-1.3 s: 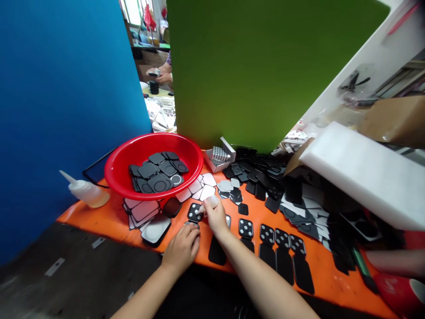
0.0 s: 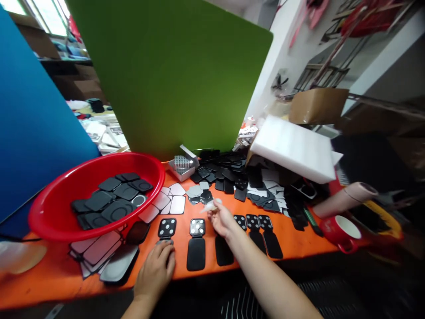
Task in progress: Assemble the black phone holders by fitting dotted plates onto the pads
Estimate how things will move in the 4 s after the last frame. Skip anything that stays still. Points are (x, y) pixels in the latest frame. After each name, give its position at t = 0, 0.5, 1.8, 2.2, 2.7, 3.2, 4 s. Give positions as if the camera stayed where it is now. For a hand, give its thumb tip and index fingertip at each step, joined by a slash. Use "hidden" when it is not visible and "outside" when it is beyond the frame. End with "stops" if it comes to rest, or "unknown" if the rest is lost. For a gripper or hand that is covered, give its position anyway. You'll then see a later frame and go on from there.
small white glue bottle: (211, 206) hidden (232, 193) stops
black square cover plate: (215, 208) (215, 208) (229, 222) (220, 224) stops
left hand: (174, 255)/(175, 249) (170, 254)/(166, 245) (231, 263)/(234, 243) (231, 264)/(233, 243) unknown

